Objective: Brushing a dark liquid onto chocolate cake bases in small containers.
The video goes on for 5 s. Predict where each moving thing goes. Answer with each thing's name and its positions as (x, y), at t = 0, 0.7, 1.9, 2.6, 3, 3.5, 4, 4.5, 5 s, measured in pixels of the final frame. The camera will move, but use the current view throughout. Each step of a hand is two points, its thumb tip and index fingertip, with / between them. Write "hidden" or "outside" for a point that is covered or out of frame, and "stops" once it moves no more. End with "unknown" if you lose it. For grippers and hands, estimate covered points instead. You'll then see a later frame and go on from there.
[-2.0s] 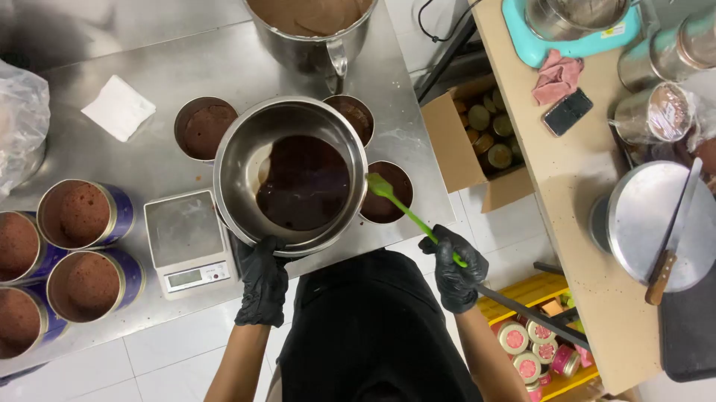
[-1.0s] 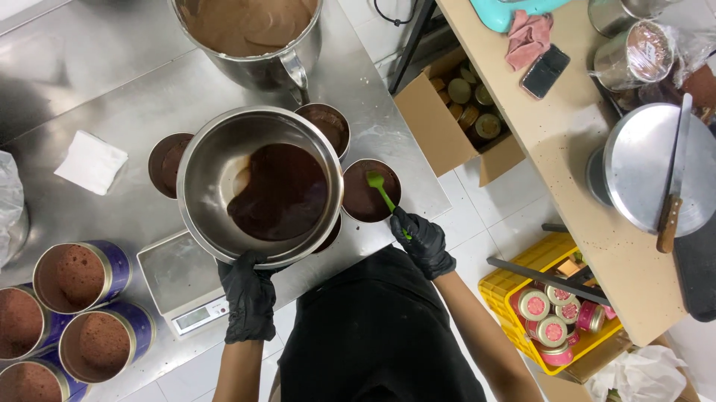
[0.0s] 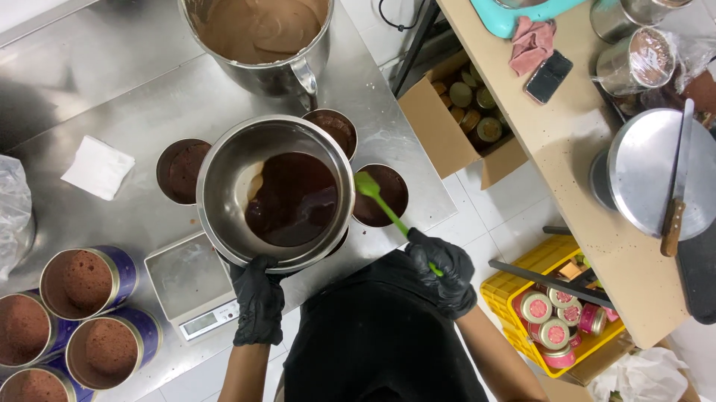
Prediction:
stainless steel mixing bowl: (275, 193) (269, 197) (86, 382) outside outside outside outside outside outside
green silicone pastry brush: (398, 223) (403, 212) (181, 347) (97, 379) (83, 332) (132, 315) (132, 327) outside (66, 339)
left hand: (267, 259)/(243, 235) (265, 263)/(247, 243) outside outside outside outside outside outside outside
right hand: (412, 247)/(415, 236) (404, 234)/(406, 223) (209, 341)/(204, 332) (117, 361)/(110, 359) (98, 309)/(96, 311) (142, 307)/(138, 303) (141, 317)/(135, 310) outside (67, 313)/(67, 311)

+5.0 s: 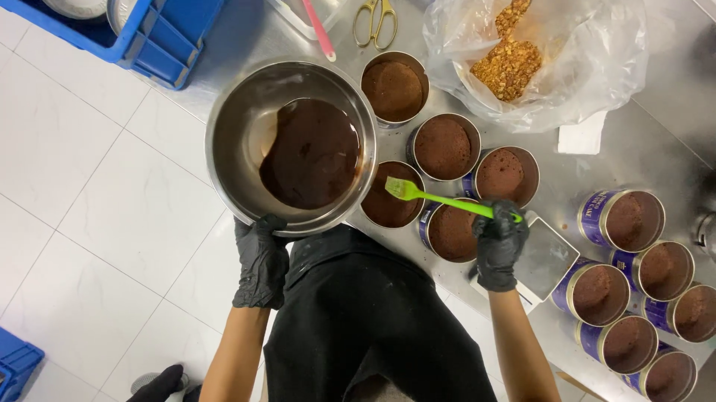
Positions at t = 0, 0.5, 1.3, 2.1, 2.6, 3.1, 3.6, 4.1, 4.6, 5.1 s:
stainless steel mixing bowl: (291, 146) (275, 142) (300, 154) (282, 148) (283, 152) (309, 155) (291, 148) (278, 148) (293, 154) (311, 156)
green silicone pastry brush: (453, 202) (432, 216) (399, 187) (415, 207) (417, 195) (404, 191) (433, 197) (426, 195) (449, 209) (443, 195)
left hand: (277, 223)/(255, 194) (265, 221)/(249, 199) (284, 229)/(265, 201) (270, 225)/(247, 198) (271, 228)/(248, 201) (288, 226)/(271, 198) (276, 219)/(255, 191) (267, 222)/(246, 196) (276, 226)/(256, 195) (286, 225)/(270, 198)
right hand: (501, 211)/(494, 205) (459, 219)/(457, 211) (437, 191)/(425, 184) (437, 211)/(433, 205) (443, 209)/(437, 200) (441, 200)/(436, 191) (472, 203)/(466, 200) (445, 204)/(446, 196) (496, 220)/(489, 216) (489, 207)/(478, 200)

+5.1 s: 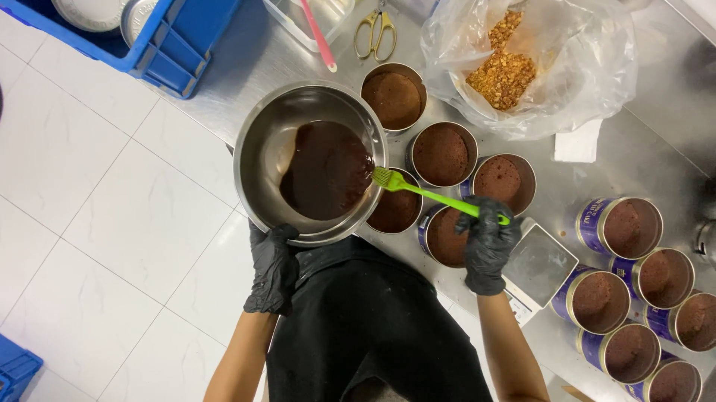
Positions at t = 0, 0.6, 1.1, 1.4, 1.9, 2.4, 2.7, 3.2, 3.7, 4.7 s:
stainless steel mixing bowl: (311, 163) (294, 161) (296, 160) (308, 160) (303, 159) (288, 155) (285, 157) (284, 165) (298, 176) (277, 180)
green silicone pastry brush: (441, 199) (421, 203) (436, 214) (401, 197) (433, 206) (424, 215) (418, 213) (453, 189) (424, 174) (431, 188)
left hand: (287, 231)/(272, 205) (280, 232)/(259, 202) (279, 230)/(260, 200) (288, 229)/(269, 199) (285, 228)/(265, 199) (279, 230)/(257, 202) (278, 231)/(255, 205) (276, 240)/(252, 212) (286, 248)/(265, 222) (276, 255)/(253, 231)
right hand: (486, 209)/(475, 203) (430, 217)/(438, 210) (459, 218)/(460, 215) (432, 207)/(431, 195) (476, 203)/(465, 200) (447, 211)/(444, 207) (443, 210)/(442, 203) (510, 182)/(498, 182) (468, 162)/(456, 161) (459, 176)/(458, 170)

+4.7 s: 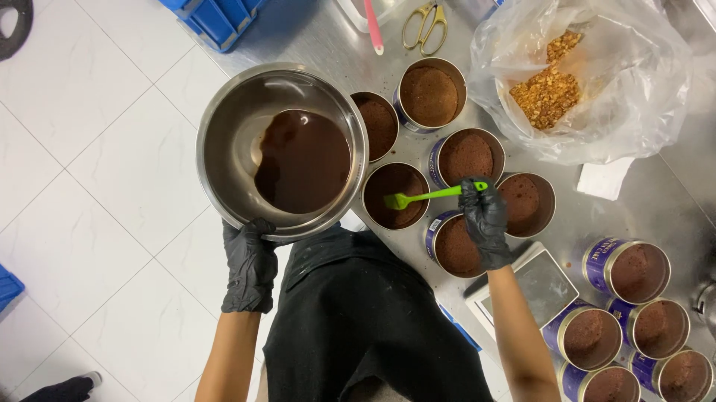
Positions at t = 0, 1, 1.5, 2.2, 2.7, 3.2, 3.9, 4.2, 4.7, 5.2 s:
stainless steel mixing bowl: (283, 152) (317, 156) (294, 148) (284, 154) (311, 155) (299, 149) (279, 148) (279, 146) (273, 138) (279, 135)
green silicone pastry brush: (436, 193) (414, 175) (427, 192) (444, 179) (440, 167) (414, 183) (409, 198) (407, 187) (409, 209) (427, 210)
left hand: (266, 227)/(248, 198) (285, 220)/(272, 188) (269, 217)/(251, 186) (261, 220)/(245, 194) (276, 215)/(263, 188) (272, 220)/(257, 188) (259, 222)/(240, 190) (258, 220)/(241, 187) (254, 212)/(236, 182) (255, 209)/(237, 176)
right hand: (467, 187)/(467, 181) (444, 172)/(440, 165) (441, 177)/(441, 174) (475, 175)/(474, 169) (492, 154)/(481, 153) (416, 185)/(419, 168) (412, 199)/(401, 186) (404, 192)/(405, 176) (409, 243)/(409, 220) (428, 235)/(435, 222)

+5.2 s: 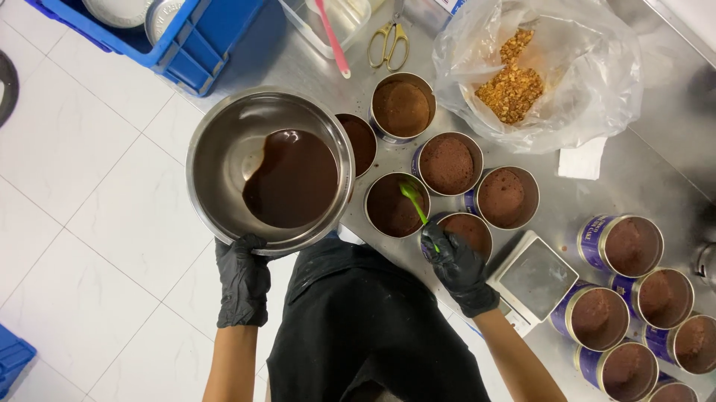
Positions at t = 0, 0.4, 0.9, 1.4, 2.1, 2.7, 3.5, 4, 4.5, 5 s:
stainless steel mixing bowl: (271, 170) (283, 161) (340, 154) (431, 183) (437, 166) (449, 190) (450, 175) (439, 169) (447, 185) (450, 174)
green silicone pastry brush: (422, 217) (409, 227) (490, 243) (496, 260) (499, 294) (506, 291) (505, 304) (504, 289) (508, 286) (513, 312)
left hand: (258, 243)/(236, 215) (264, 232)/(249, 205) (298, 211)/(287, 175) (374, 219)/(374, 190) (381, 203)/(378, 171) (390, 218)/(395, 190) (391, 211)/(392, 178) (381, 210)/(382, 176) (388, 216)/(390, 185) (390, 210)/(392, 182)
right hand: (427, 241)/(431, 227) (419, 256)/(422, 238) (533, 276)/(522, 264) (529, 290)/(520, 279) (516, 325)/(517, 315) (540, 331)/(530, 319) (528, 335)/(527, 325) (524, 319)/(523, 310) (544, 328)/(537, 315) (556, 356)/(545, 344)

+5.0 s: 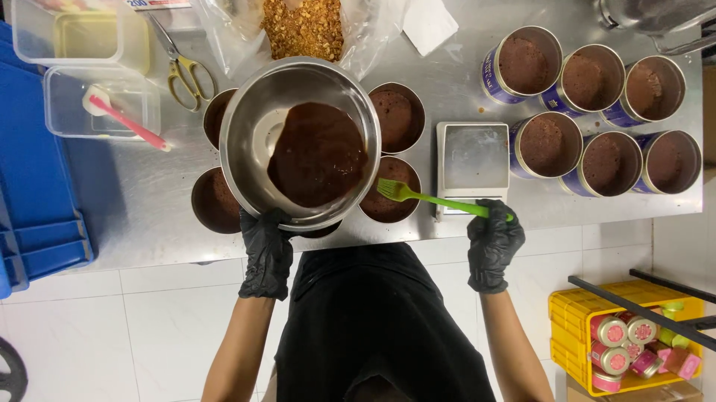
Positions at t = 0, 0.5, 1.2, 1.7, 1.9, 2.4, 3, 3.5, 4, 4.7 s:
stainless steel mixing bowl: (300, 144) (279, 143) (272, 151) (286, 158) (303, 157) (298, 152) (267, 158) (266, 167) (274, 177) (292, 172)
green silicone pastry brush: (444, 202) (408, 188) (405, 190) (442, 194) (412, 192) (439, 197) (414, 195) (411, 202) (439, 171) (433, 173)
left hand: (280, 216)/(262, 193) (265, 217)/(244, 194) (260, 225)/(240, 204) (275, 229)/(248, 200) (285, 223)/(264, 201) (280, 222)/(256, 195) (258, 233)/(237, 212) (267, 244)/(235, 218) (267, 249)/(235, 227) (275, 237)/(255, 217)
right hand: (500, 207)/(487, 205) (435, 195)/(431, 189) (431, 197)/(427, 191) (478, 204)/(469, 196) (469, 200)/(460, 192) (493, 195)/(474, 195) (447, 191)/(442, 187) (440, 186)/(438, 183) (480, 154)/(469, 157) (470, 142)/(460, 146)

